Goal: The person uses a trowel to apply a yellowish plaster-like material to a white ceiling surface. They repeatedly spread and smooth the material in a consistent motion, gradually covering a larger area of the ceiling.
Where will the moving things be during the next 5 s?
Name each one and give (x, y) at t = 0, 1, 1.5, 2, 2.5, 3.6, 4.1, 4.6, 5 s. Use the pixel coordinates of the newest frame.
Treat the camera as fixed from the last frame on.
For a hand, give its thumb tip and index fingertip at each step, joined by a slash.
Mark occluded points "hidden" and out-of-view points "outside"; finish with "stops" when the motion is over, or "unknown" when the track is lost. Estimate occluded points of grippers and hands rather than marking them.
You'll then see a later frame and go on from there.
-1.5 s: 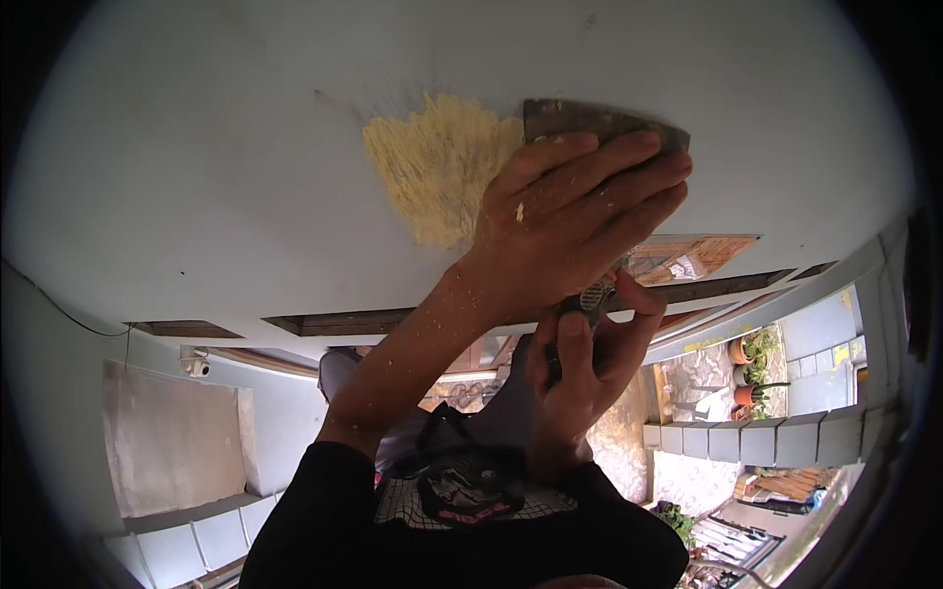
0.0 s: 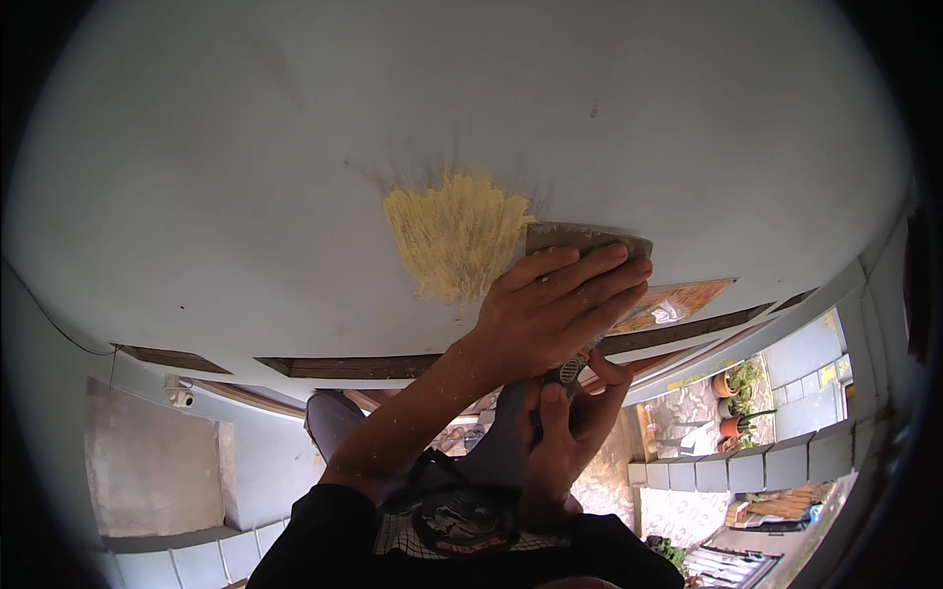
metal scraper with black and orange handle: (581, 297) (594, 284) (591, 275) (600, 260) (608, 246) (604, 315) (563, 304) (566, 304) (562, 312)
left hand: (627, 310)/(639, 289) (642, 303)/(659, 273) (630, 297)/(647, 277) (641, 281)/(654, 256) (645, 276)/(660, 243) (579, 337)/(636, 308) (585, 327)/(622, 309) (601, 331)/(619, 302) (600, 327)/(613, 311)
right hand: (552, 380)/(594, 348) (567, 380)/(604, 346) (562, 366)/(597, 333) (569, 358)/(605, 324) (575, 354)/(615, 318) (561, 390)/(625, 351) (557, 385)/(566, 339) (557, 397)/(576, 355) (554, 395)/(568, 351)

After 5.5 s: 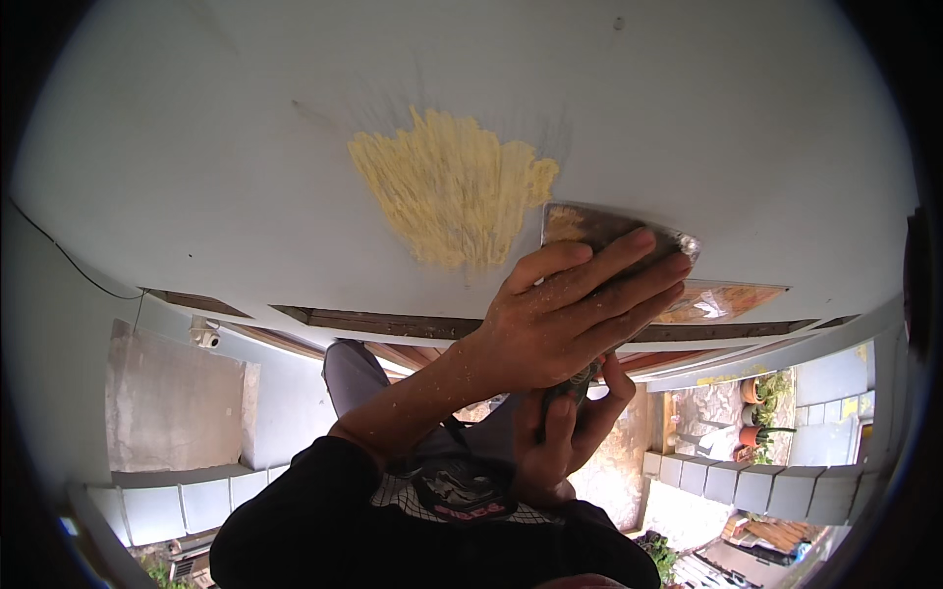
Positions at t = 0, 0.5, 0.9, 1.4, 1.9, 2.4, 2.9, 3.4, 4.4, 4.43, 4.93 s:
metal scraper with black and orange handle: (604, 294) (606, 287) (570, 311) (567, 312) (566, 314) (569, 318) (574, 314) (577, 316) (584, 329) (594, 325) (586, 309)
left hand: (631, 324)/(652, 303) (626, 323)/(659, 287) (604, 324)/(621, 305) (593, 334)/(619, 304) (596, 338)/(618, 311) (600, 331)/(623, 311) (605, 333)/(622, 313) (606, 332)/(627, 310) (616, 331)/(636, 314) (619, 333)/(639, 314) (615, 327)/(633, 303)
right hand: (561, 403)/(596, 354) (568, 406)/(588, 352) (547, 402)/(567, 355) (532, 408)/(557, 367) (531, 406)/(556, 367) (534, 406)/(566, 360) (544, 413)/(566, 368) (552, 402)/(578, 360) (560, 419)/(593, 370) (559, 418)/(589, 370) (558, 402)/(580, 360)

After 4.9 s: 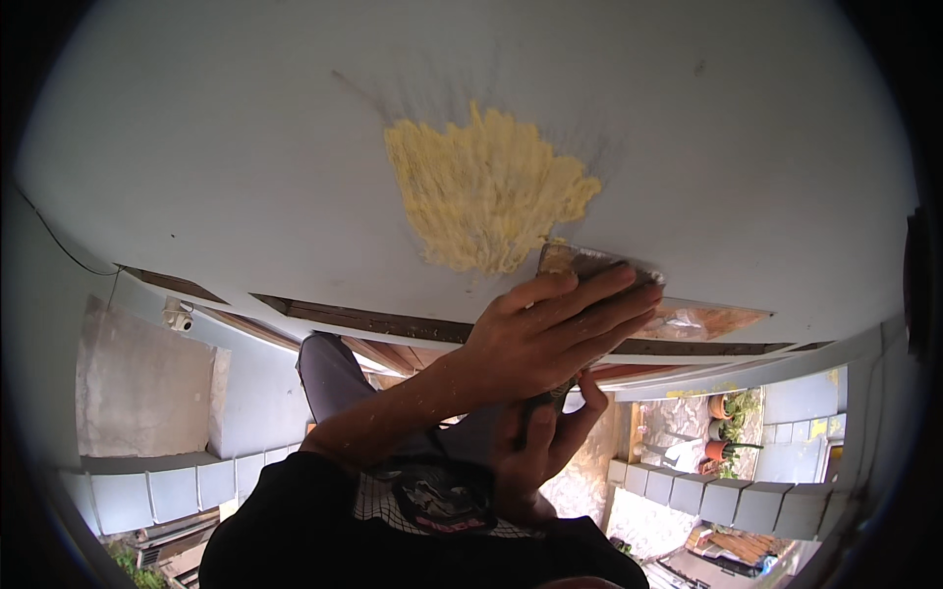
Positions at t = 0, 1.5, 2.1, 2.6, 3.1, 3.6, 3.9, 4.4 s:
metal scraper with black and orange handle: (584, 312) (584, 305) (588, 309) (597, 305) (606, 275) (605, 294) (584, 297) (518, 198)
left hand: (612, 331)/(632, 309) (607, 331)/(639, 304) (611, 328)/(647, 297) (629, 320)/(650, 296) (621, 313)/(664, 277) (615, 319)/(658, 285) (608, 310)/(644, 285) (551, 243)/(608, 180)
right hand: (552, 404)/(572, 363) (546, 394)/(580, 349) (554, 401)/(578, 357) (563, 396)/(591, 353) (555, 390)/(588, 345) (562, 382)/(597, 342) (555, 377)/(581, 335) (510, 341)/(542, 278)

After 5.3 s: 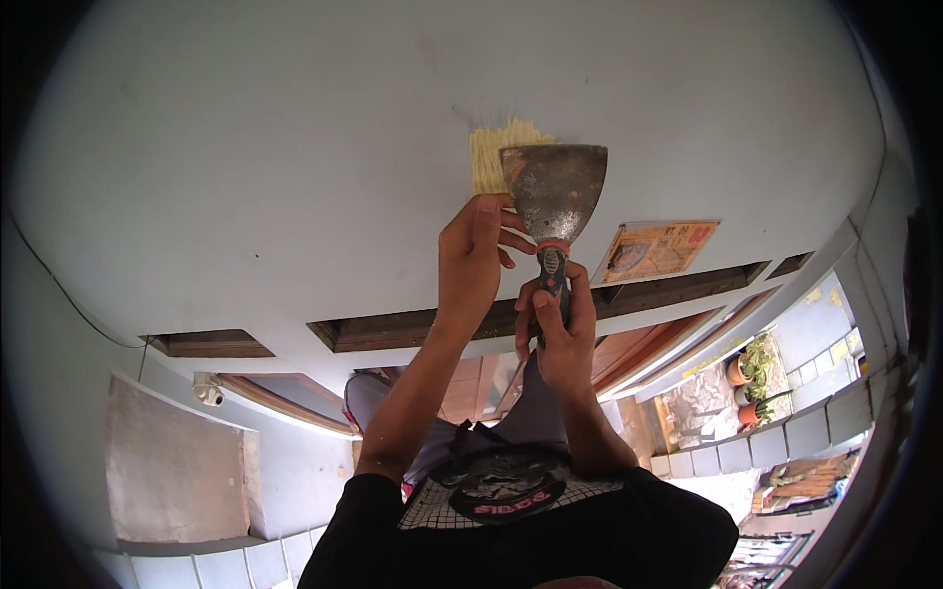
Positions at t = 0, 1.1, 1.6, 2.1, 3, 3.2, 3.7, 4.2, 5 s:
metal scraper with black and orange handle: (554, 214) (539, 215) (536, 210) (543, 207) (551, 194) (555, 208) (553, 207) (549, 197) (558, 196)
left hand: (486, 190)/(518, 209) (506, 175)/(496, 215) (506, 168)/(494, 212) (517, 171)/(506, 214) (521, 162)/(512, 206) (522, 164)/(512, 206) (518, 163)/(511, 205) (517, 149)/(515, 188) (525, 161)/(522, 202)
right hand: (546, 286)/(550, 261) (554, 263)/(507, 289) (552, 261)/(503, 285) (560, 262)/(514, 290) (574, 247)/(525, 277) (574, 253)/(527, 284) (566, 257)/(522, 286) (573, 247)/(523, 275) (585, 253)/(537, 282)

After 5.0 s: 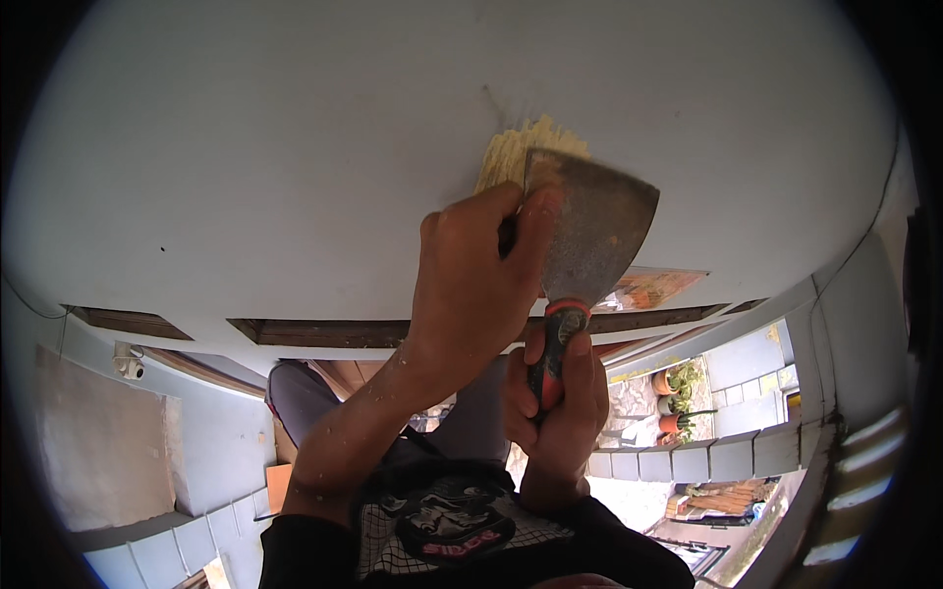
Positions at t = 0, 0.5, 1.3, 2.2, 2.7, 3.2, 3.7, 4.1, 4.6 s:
metal scraper with black and orange handle: (582, 250) (586, 235) (582, 238) (581, 253) (574, 244) (566, 240) (571, 228) (576, 230) (569, 241)
left hand: (552, 192)/(530, 242) (551, 187)/(533, 237) (541, 187)/(524, 242) (559, 177)/(538, 233) (544, 185)/(529, 243) (535, 182)/(527, 239) (535, 176)/(520, 241) (535, 176)/(520, 238) (531, 184)/(520, 232)

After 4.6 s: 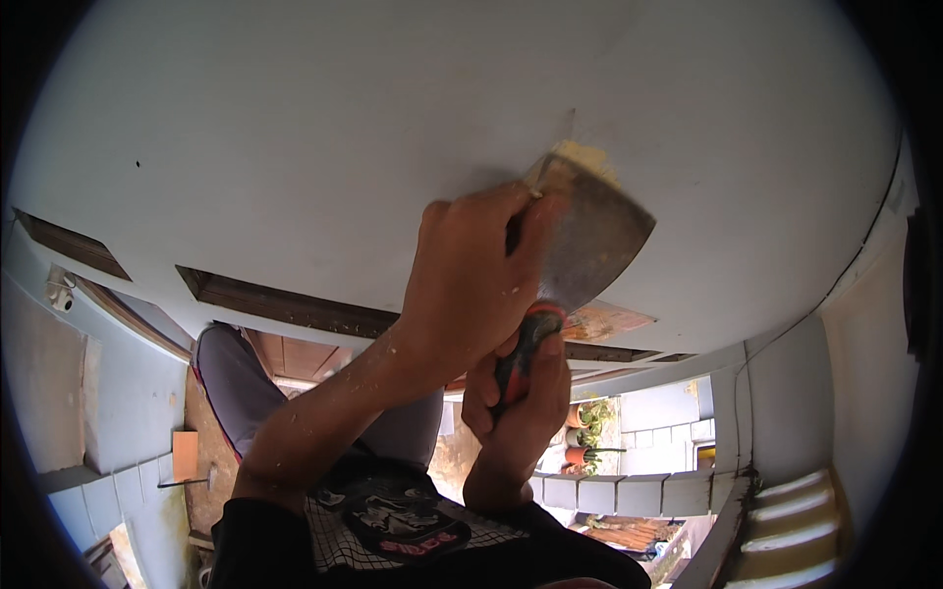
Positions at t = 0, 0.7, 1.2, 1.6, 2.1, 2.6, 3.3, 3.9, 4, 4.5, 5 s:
metal scraper with black and orange handle: (576, 255) (562, 253) (565, 243) (543, 283) (545, 269) (517, 292) (462, 301) (479, 293) (485, 299) (489, 282) (485, 298)
left hand: (560, 193)/(531, 236) (537, 203)/(506, 256) (537, 206)/(502, 251) (532, 221)/(505, 260) (525, 212)/(493, 258) (497, 237)/(465, 290) (439, 249)/(431, 283) (458, 246)/(445, 284) (464, 247)/(452, 286) (469, 239)/(460, 269) (468, 244)/(452, 277)
right hand: (572, 333)/(495, 340) (561, 347)/(484, 355) (549, 335)/(479, 339) (544, 348)/(476, 350) (536, 339)/(469, 348) (514, 356)/(454, 372) (479, 336)/(402, 356) (483, 330)/(412, 367) (484, 335)/(415, 372) (488, 321)/(420, 357) (491, 329)/(426, 365)

